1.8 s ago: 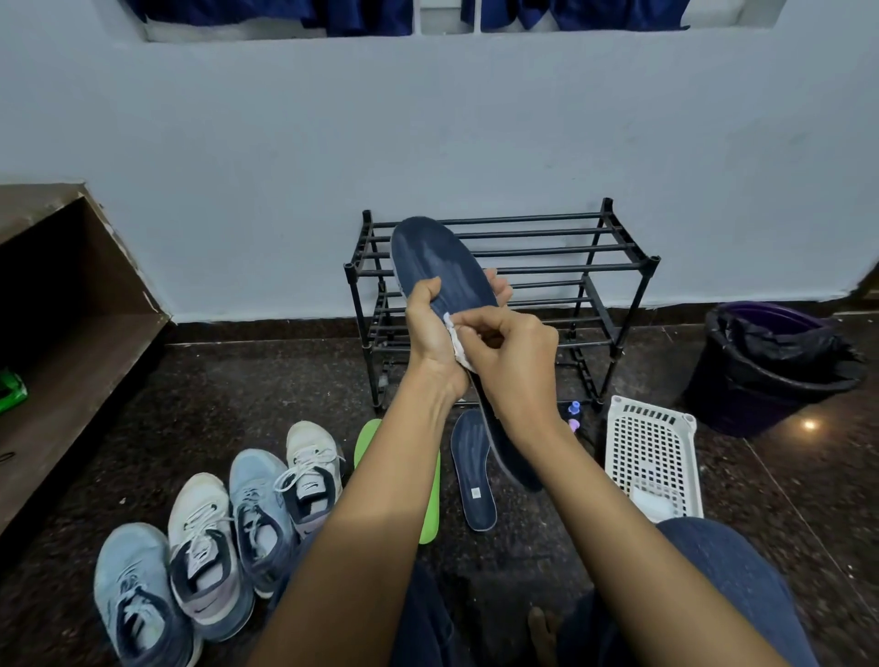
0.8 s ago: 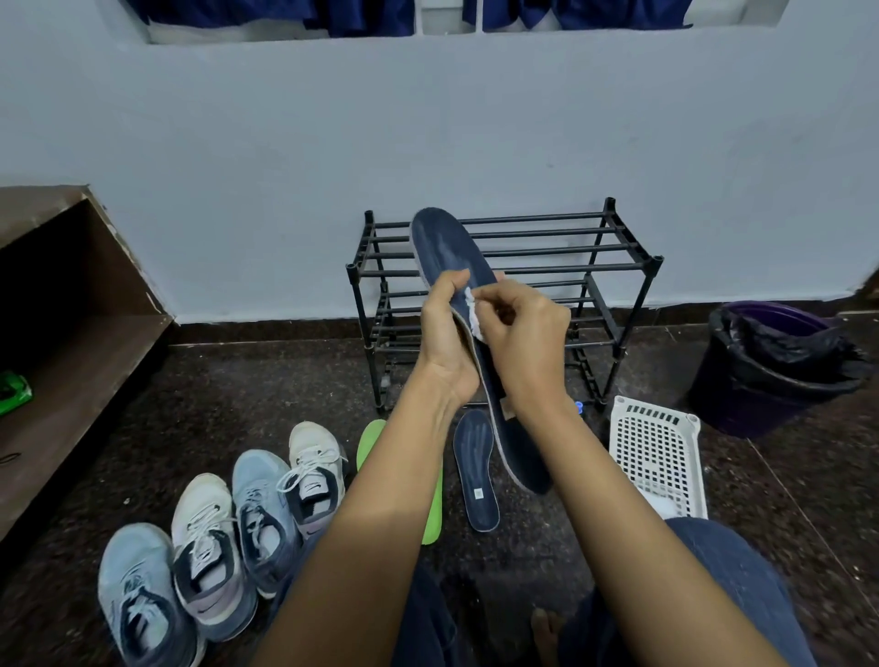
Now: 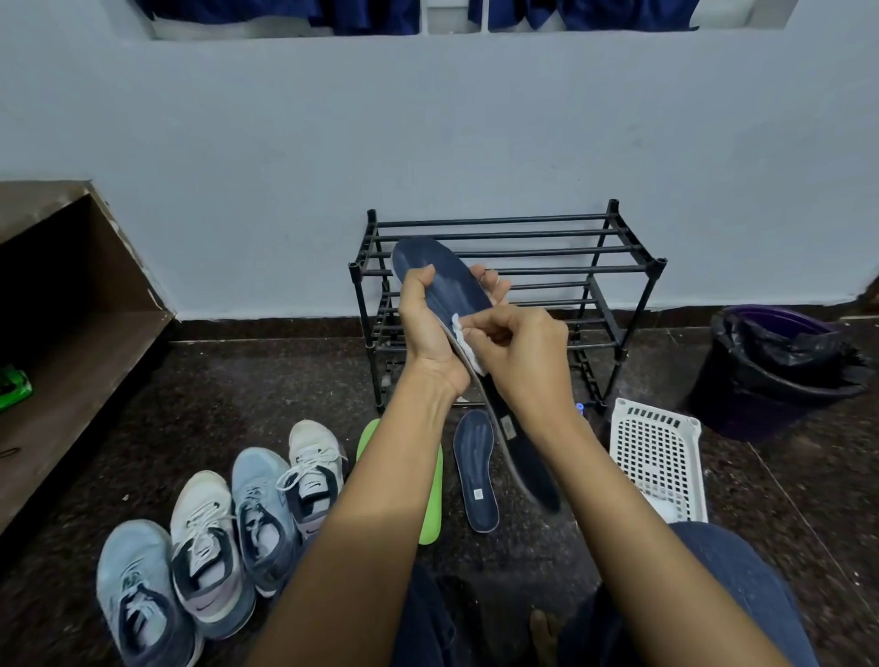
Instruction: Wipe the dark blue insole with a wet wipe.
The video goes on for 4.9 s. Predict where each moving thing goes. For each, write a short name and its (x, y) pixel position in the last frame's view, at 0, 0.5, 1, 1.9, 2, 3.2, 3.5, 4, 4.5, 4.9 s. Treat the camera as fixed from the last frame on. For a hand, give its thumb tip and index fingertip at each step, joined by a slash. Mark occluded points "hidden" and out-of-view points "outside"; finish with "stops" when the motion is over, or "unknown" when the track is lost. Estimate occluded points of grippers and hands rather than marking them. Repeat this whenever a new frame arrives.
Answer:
dark blue insole: (485, 371) (489, 375) (492, 373) (481, 370) (483, 364) (468, 384) (490, 379) (483, 382) (483, 388) (496, 389)
white wet wipe: (466, 344) (465, 336) (475, 319) (472, 355) (472, 351) (457, 367) (465, 330) (459, 353) (458, 354) (469, 340)
left hand: (445, 269)/(489, 279) (444, 273)/(488, 280) (458, 278)/(504, 283) (433, 269)/(474, 272) (425, 268)/(469, 269) (430, 273)/(478, 284) (449, 282)/(495, 289) (445, 269)/(489, 277) (447, 268)/(494, 279) (469, 280)/(511, 292)
right hand: (474, 328)/(463, 318) (472, 324)/(463, 317) (484, 308)/(477, 300) (476, 340)/(467, 334) (476, 339)/(466, 332) (460, 355)/(451, 348) (473, 323)/(463, 313) (461, 340)/(450, 329) (461, 340)/(447, 327) (470, 322)/(461, 310)

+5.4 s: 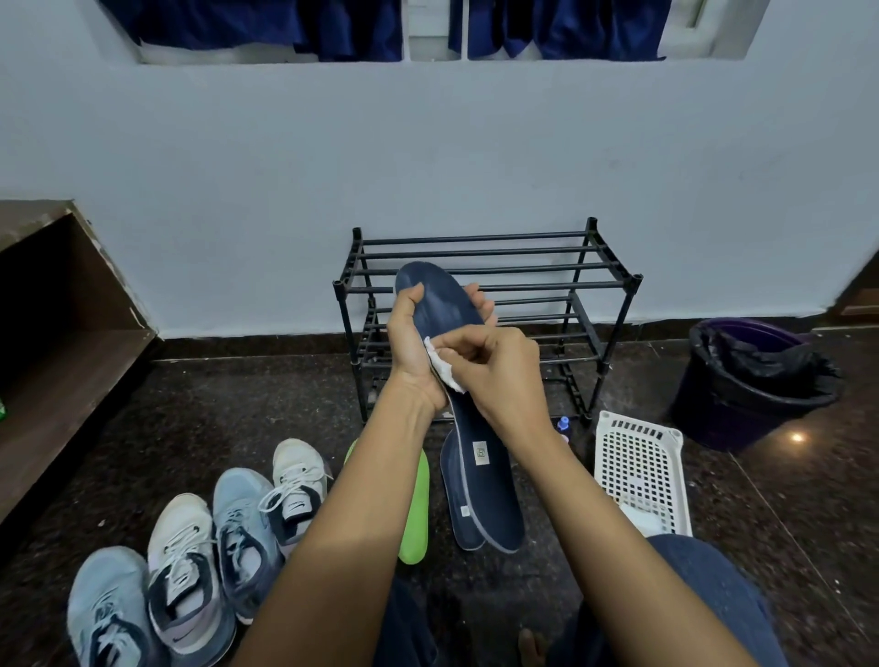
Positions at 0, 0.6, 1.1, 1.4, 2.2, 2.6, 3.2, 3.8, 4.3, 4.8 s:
dark blue insole: (466, 403) (456, 408) (480, 414) (470, 409) (476, 431) (462, 424) (481, 429) (478, 430) (475, 419) (471, 417)
white wet wipe: (444, 367) (438, 382) (454, 352) (441, 370) (437, 349) (435, 379) (453, 351) (451, 341) (442, 366) (445, 377)
left hand: (431, 284)/(480, 295) (409, 281)/(462, 291) (429, 296)/(478, 307) (421, 285)/(471, 295) (437, 299)/(480, 311) (419, 285)/(474, 298) (443, 286)/(488, 300) (441, 301)/(477, 314) (435, 297)/(464, 305) (420, 294)/(449, 304)
right hand: (443, 353)/(433, 343) (435, 367)/(422, 360) (465, 339)/(448, 327) (444, 355)/(429, 344) (443, 335)/(432, 322) (437, 364)/(421, 355) (466, 336)/(448, 325) (460, 332)/(450, 321) (453, 353)/(440, 346) (449, 364)/(438, 355)

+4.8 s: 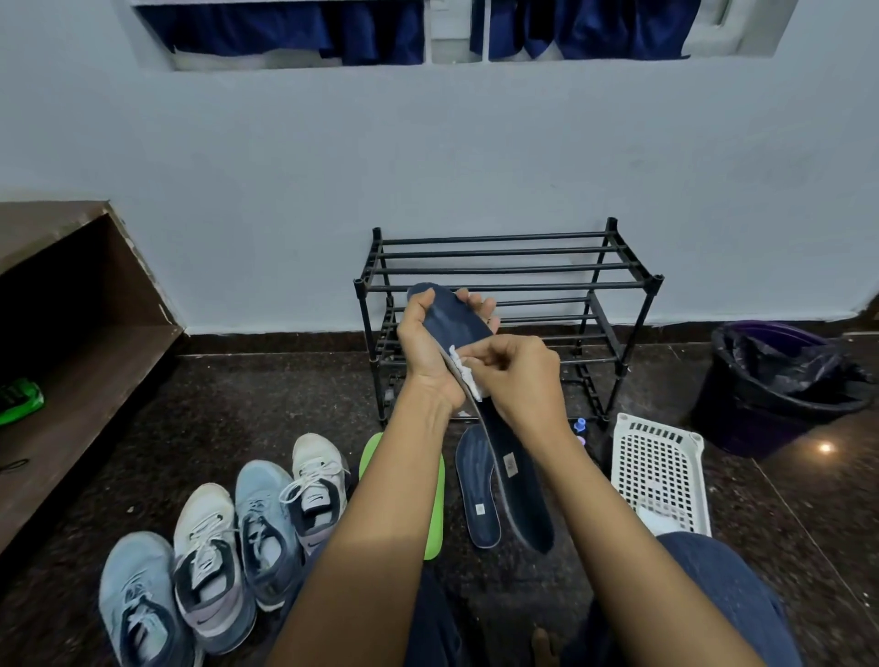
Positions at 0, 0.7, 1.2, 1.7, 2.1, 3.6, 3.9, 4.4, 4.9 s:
white wet wipe: (466, 373) (469, 376) (469, 354) (468, 348) (470, 378) (474, 374) (473, 344) (482, 364) (549, 301)
left hand: (442, 291)/(470, 301) (436, 292)/(466, 297) (453, 302)/(485, 311) (451, 311)/(487, 316) (433, 295)/(467, 302) (430, 292)/(469, 297) (447, 299)/(485, 304) (438, 294)/(472, 298) (430, 285)/(467, 288)
right hand: (469, 360)/(458, 352) (468, 364)/(459, 354) (481, 344)/(471, 336) (480, 337)/(470, 329) (471, 367)/(462, 361) (478, 362)/(469, 358) (486, 332)/(477, 333) (495, 351)/(484, 350) (559, 300)/(558, 279)

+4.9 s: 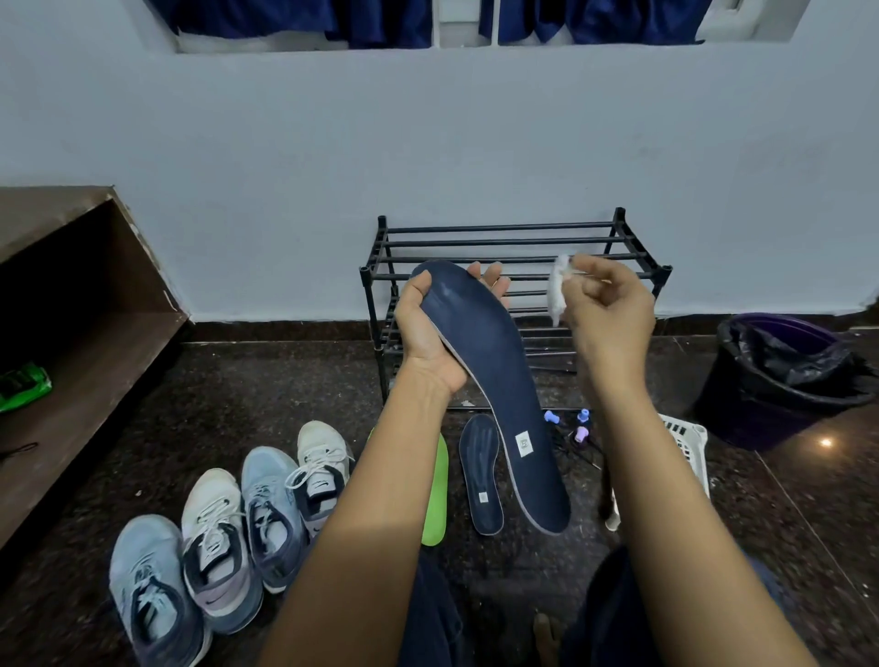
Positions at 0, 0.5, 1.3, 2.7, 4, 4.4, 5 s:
dark blue insole: (505, 389) (516, 398) (514, 395) (502, 406) (517, 421) (509, 412) (517, 424)
white wet wipe: (559, 289) (507, 288) (469, 318) (461, 338) (476, 313) (469, 343) (477, 315)
left hand: (439, 271)/(476, 275) (457, 270)/(513, 282) (463, 258)/(511, 271) (457, 267)/(495, 272) (473, 291)/(502, 301) (456, 274)/(488, 285) (474, 284)/(499, 299)
right hand: (569, 287)/(568, 267) (513, 289)/(503, 276) (476, 330)/(470, 314) (461, 331)/(455, 320) (477, 307)/(473, 304) (464, 336)/(457, 326) (479, 310)/(471, 302)

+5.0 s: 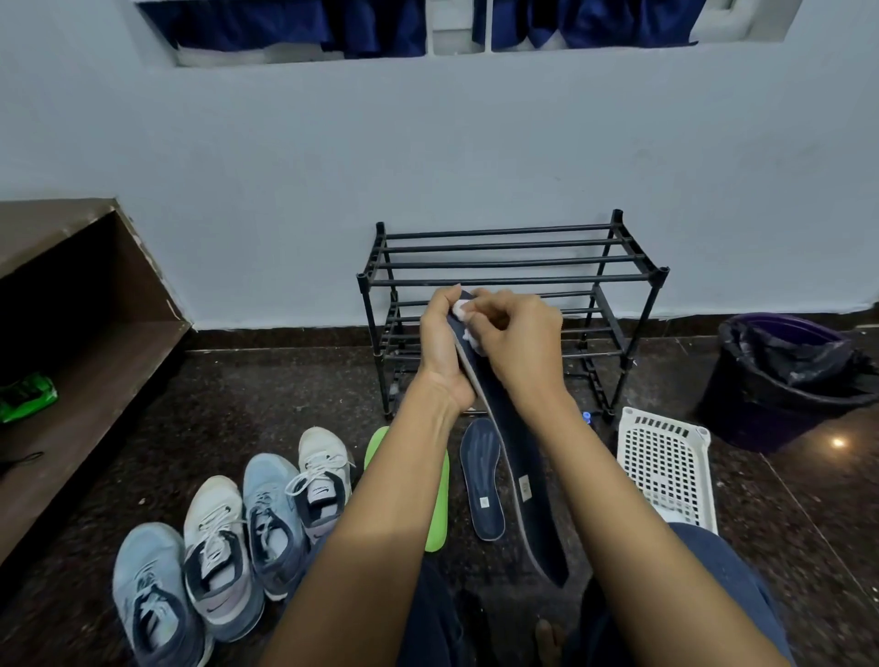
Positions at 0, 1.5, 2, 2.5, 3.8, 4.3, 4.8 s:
dark blue insole: (510, 429) (508, 424) (505, 416) (498, 412) (514, 435) (494, 428) (505, 444)
white wet wipe: (468, 320) (457, 323) (464, 360) (454, 357) (457, 321) (462, 358) (453, 303)
left hand: (465, 289)/(489, 305) (450, 288)/(472, 294) (439, 281)/(460, 286) (428, 286)/(443, 292) (455, 286)/(497, 313) (426, 268)/(475, 293) (433, 282)/(497, 303)
right hand: (471, 315)/(463, 308) (461, 324)/(456, 319) (455, 349)/(453, 345) (453, 350)/(448, 345) (463, 321)/(457, 316) (457, 348)/(450, 341) (461, 304)/(453, 298)

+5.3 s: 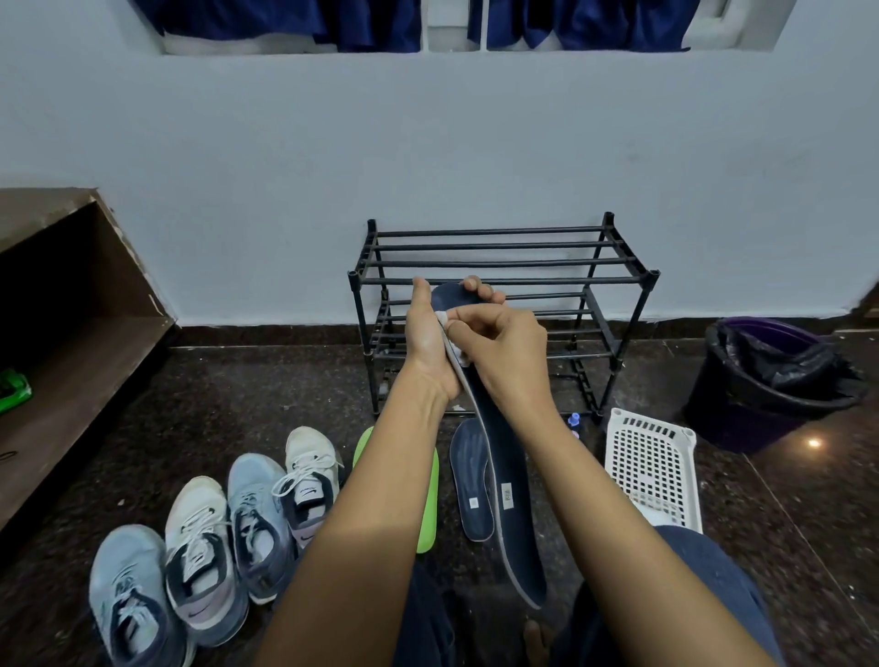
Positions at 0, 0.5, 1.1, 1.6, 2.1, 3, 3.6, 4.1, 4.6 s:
white wet wipe: (449, 334) (445, 306) (451, 301) (454, 342) (447, 303) (451, 303) (461, 308) (461, 330) (462, 377)
left hand: (419, 275)/(479, 296) (433, 286)/(486, 303) (435, 282)/(495, 302) (427, 274)/(479, 291) (428, 284)/(485, 299) (437, 289)/(490, 306) (439, 287)/(492, 297) (433, 285)/(478, 303) (423, 276)/(454, 295)
right hand: (449, 323)/(441, 316) (455, 309)/(444, 301) (460, 305)/(449, 298) (450, 326)/(444, 322) (451, 306)/(446, 300) (461, 308)/(451, 301) (473, 309)/(460, 305) (469, 329)/(461, 325) (461, 358)/(454, 356)

